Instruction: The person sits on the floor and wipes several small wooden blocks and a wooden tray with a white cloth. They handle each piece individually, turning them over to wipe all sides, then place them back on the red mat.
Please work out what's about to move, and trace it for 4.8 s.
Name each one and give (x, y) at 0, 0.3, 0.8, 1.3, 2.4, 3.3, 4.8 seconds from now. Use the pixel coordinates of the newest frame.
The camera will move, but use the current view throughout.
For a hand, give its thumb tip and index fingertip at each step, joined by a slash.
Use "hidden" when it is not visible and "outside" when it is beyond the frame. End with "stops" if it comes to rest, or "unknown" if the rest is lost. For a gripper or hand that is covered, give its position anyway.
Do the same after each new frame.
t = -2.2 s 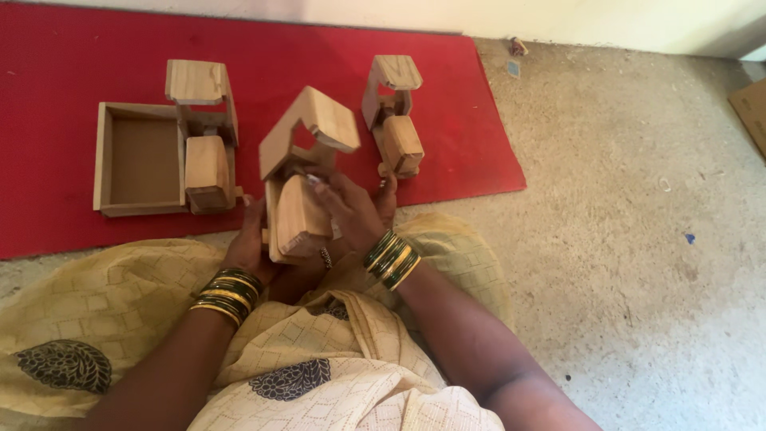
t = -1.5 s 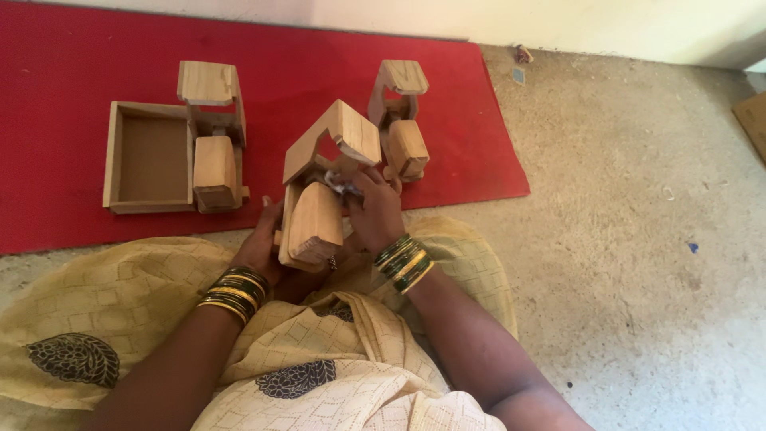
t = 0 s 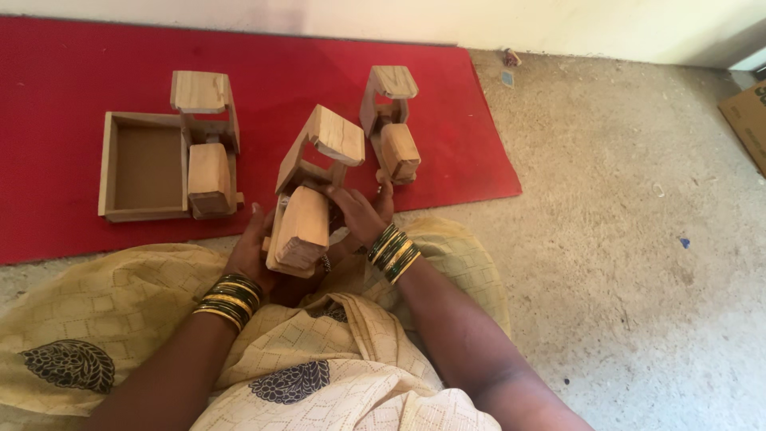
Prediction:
wooden toy tractor: (314, 192) (308, 188) (306, 189) (292, 178) (279, 173) (300, 186) (308, 205)
white cloth: hidden hidden hidden (322, 233) (284, 254) (319, 223) (341, 186)
left hand: (253, 202)/(291, 206) (252, 203)/(293, 205) (260, 209)/(288, 211) (258, 209)/(283, 205) (255, 204)/(286, 205) (261, 225)/(298, 222) (271, 236)/(297, 231)
right hand: (336, 201)/(326, 193) (334, 213)/(317, 181) (315, 212)/(307, 197) (311, 216)/(308, 204) (299, 272)/(282, 261) (323, 248)/(321, 231) (334, 208)/(327, 190)

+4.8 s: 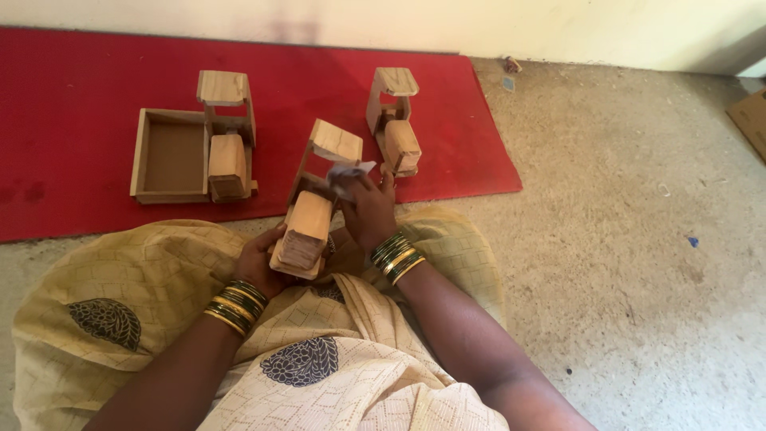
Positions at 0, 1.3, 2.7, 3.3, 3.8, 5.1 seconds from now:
wooden toy tractor: (317, 198) (326, 207) (338, 222) (343, 224) (313, 197) (334, 220)
white cloth: (347, 177) (346, 194) hidden hidden (381, 173) (314, 207)
left hand: (282, 225)/(307, 223) (289, 230)/(307, 229) (291, 242)/(312, 235) (294, 244)/(306, 248) (281, 224)/(305, 221) (295, 239)/(309, 232)
right hand: (340, 199)/(334, 181) (359, 202)/(347, 189) (395, 171)/(386, 135) (414, 157)/(398, 153) (392, 174)/(396, 160) (323, 201)/(325, 197)

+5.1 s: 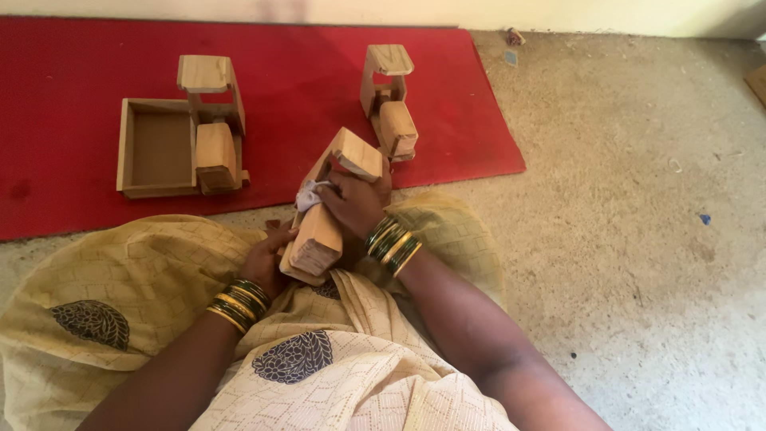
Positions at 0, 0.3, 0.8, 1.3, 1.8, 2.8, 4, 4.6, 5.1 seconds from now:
wooden toy tractor: (332, 208) (330, 207) (333, 204) (322, 193) (338, 223) (326, 196) (289, 105) (262, 122) (261, 122)
white cloth: (310, 195) (308, 190) (319, 189) (423, 163) (414, 161) (397, 158) (328, 138) (296, 152) (356, 200)
left hand: (292, 229)/(306, 221) (293, 230)/(306, 216) (299, 230)/(309, 212) (291, 226)/(307, 210) (284, 246)/(313, 240) (294, 228)/(309, 209) (283, 188)/(289, 186) (247, 190)/(264, 192) (261, 186)/(255, 192)
right hand: (318, 189)/(321, 185) (318, 188)/(320, 186) (329, 188)/(324, 187) (455, 151)/(447, 155) (385, 163)/(373, 159) (410, 167)/(398, 168) (301, 161)/(317, 126) (301, 153)/(300, 140) (371, 171)/(365, 170)

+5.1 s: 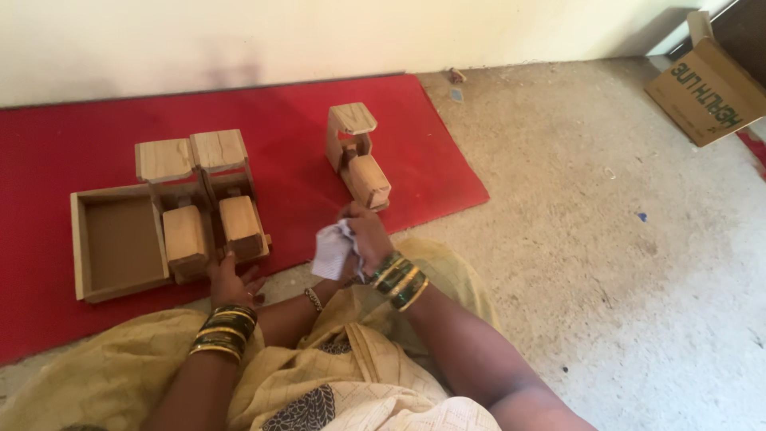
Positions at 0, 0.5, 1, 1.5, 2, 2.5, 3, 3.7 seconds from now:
white cloth: (335, 251) (354, 224) (344, 233) (347, 263) (340, 271) (350, 262) (355, 222) hidden
left hand: (231, 251)/(223, 256) (238, 252)/(208, 231) (248, 253)/(221, 222) (303, 273)/(301, 255) (296, 291)/(277, 270) (273, 305)/(256, 285) (306, 318)/(284, 284) (324, 332)/(299, 286)
right hand: (345, 220)/(340, 220) (364, 212)/(358, 201) (355, 225)/(353, 211) (362, 239)/(350, 243) (352, 271)/(338, 251) (356, 254)/(348, 249) (364, 215)/(354, 203) (362, 194)/(374, 156)

